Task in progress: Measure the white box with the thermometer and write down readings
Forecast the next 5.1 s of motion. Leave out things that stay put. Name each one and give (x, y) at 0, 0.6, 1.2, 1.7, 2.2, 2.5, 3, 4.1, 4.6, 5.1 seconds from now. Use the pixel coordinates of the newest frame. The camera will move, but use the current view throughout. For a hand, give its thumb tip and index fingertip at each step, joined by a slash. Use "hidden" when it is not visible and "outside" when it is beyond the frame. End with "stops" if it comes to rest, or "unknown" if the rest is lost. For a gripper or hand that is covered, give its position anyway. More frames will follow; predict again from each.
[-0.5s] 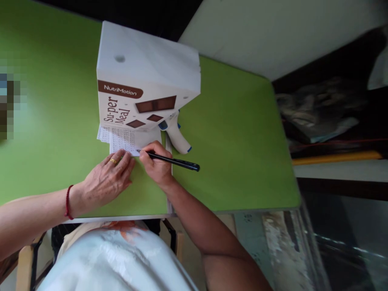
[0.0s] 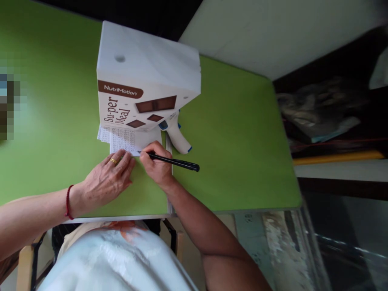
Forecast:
white Super Meal box: (144, 82) (144, 82) (144, 82) (144, 82) (130, 91) (136, 90) (141, 88) (131, 91) stops
black pen: (169, 160) (167, 160) (172, 162) (150, 154) stops
white and blue infrared thermometer: (175, 135) (175, 135) (175, 135) (175, 135) (175, 135) (175, 135) (175, 135) (181, 116) (142, 148) (141, 150)
left hand: (130, 177)/(132, 161) (129, 177)/(132, 162) (129, 175)/(130, 161) (102, 133)/(94, 125) (107, 134)/(96, 100) (113, 139)/(101, 104) (108, 135)/(99, 101) (105, 131)/(96, 103) (106, 132)/(100, 107) (106, 133)/(100, 109)
right hand: (142, 151)/(144, 157) (141, 151)/(142, 156) (154, 144)/(149, 141) (156, 140)/(151, 123) (134, 144)/(155, 112) (138, 147)/(162, 114) (142, 157)/(168, 116) (166, 131)/(172, 119) (131, 157)/(128, 155) (132, 158)/(127, 154)

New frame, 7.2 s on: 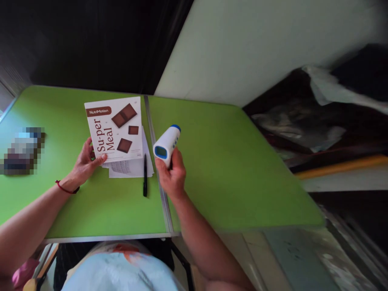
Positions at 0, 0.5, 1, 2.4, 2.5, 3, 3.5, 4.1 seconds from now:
white Super Meal box: (115, 130) (112, 121) (116, 119) stops
black pen: (145, 175) (145, 175) (144, 175) (163, 180) (165, 180) (159, 182) stops
white and blue infrared thermometer: (167, 146) (156, 146) (155, 150) stops
left hand: (108, 156)/(101, 138) (107, 150)/(90, 129) (100, 147)/(92, 136) (130, 202)/(132, 177) (130, 202)/(132, 179) stops
right hand: (155, 159)/(161, 149) (156, 155)/(160, 150) (146, 162)/(145, 156) unknown

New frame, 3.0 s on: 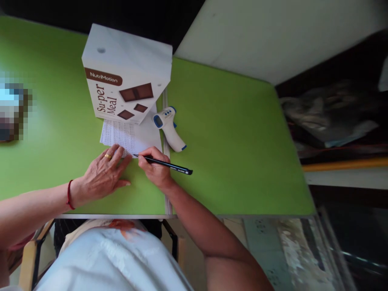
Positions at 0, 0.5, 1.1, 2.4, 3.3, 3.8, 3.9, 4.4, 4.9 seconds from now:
black pen: (164, 163) (160, 164) (162, 164) (163, 164) (165, 163) (165, 163) (166, 163) (153, 156) (145, 158)
left hand: (128, 183)/(130, 158) (127, 181)/(129, 157) (127, 181)/(129, 157) (126, 179)/(129, 157) (126, 179)/(129, 157) (126, 179)/(129, 157) (126, 179)/(128, 157) (107, 133)/(98, 129) unknown
right hand: (137, 156)/(139, 159) (137, 156)/(138, 160) (138, 155)/(139, 160) (139, 154)/(141, 159) (141, 154)/(143, 158) (141, 154)/(143, 160) (143, 153)/(144, 158) (154, 145)/(142, 137) (136, 140)/(145, 114)

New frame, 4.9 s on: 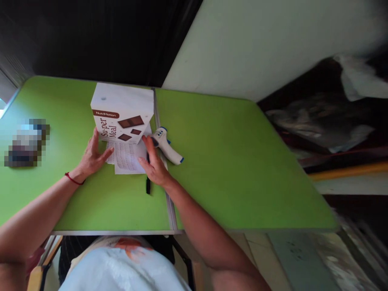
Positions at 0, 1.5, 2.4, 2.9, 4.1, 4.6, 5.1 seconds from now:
white Super Meal box: (122, 113) (122, 124) (124, 124) stops
white and blue infrared thermometer: (166, 145) (149, 161) (136, 166) stops
right hand: (138, 158)/(144, 135) (139, 175)/(135, 161) (133, 174)/(127, 173) stops

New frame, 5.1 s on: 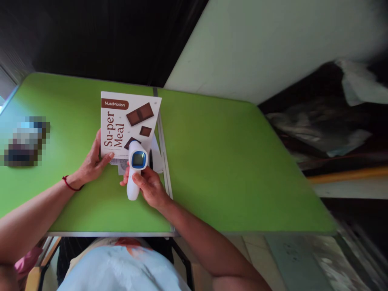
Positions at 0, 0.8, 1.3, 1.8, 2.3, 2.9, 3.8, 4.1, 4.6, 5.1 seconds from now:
white Super Meal box: (129, 124) (128, 124) (128, 123) (128, 124) (127, 124) (125, 125) (114, 109) stops
black pen: (151, 163) (151, 163) (151, 163) (151, 163) (151, 163) (151, 163) (148, 166) (157, 163) (167, 179) (160, 177)
white and blue infrared thermometer: (136, 167) (136, 168) (136, 168) (137, 169) (147, 166) (167, 145) (171, 152) stops
left hand: (113, 157)/(106, 127) (113, 157)/(105, 126) (112, 153)/(106, 128) (113, 154)/(105, 125) (113, 153)/(110, 129) (111, 153)/(102, 125) (102, 138)/(93, 124) (102, 141)/(93, 131) (123, 168)/(125, 169) (121, 171)/(130, 170)
right hand: (132, 175)/(127, 174) (132, 175)/(126, 174) (132, 176)/(127, 174) (133, 175)/(127, 174) (141, 174)/(136, 169) (164, 154)/(170, 148) (150, 169)/(140, 161) (158, 163)/(149, 150) (145, 168)/(144, 163) (138, 171)/(142, 175)

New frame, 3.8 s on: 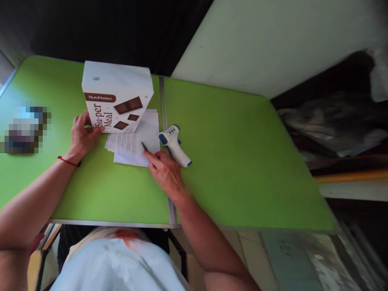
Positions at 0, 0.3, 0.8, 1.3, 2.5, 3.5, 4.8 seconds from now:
black pen: (150, 158) (159, 154) (169, 170) (162, 169) (160, 168) (160, 169) (166, 168)
left hand: (103, 129)/(94, 113) (102, 132)/(93, 121) (123, 160)/(126, 161) (121, 162)/(130, 162) stops
right hand: (151, 161)/(141, 153) (159, 155)/(152, 142) (146, 160)/(145, 155) (139, 163)/(143, 167) (139, 162)/(142, 167) (139, 162)/(144, 167) (142, 162)/(147, 167)

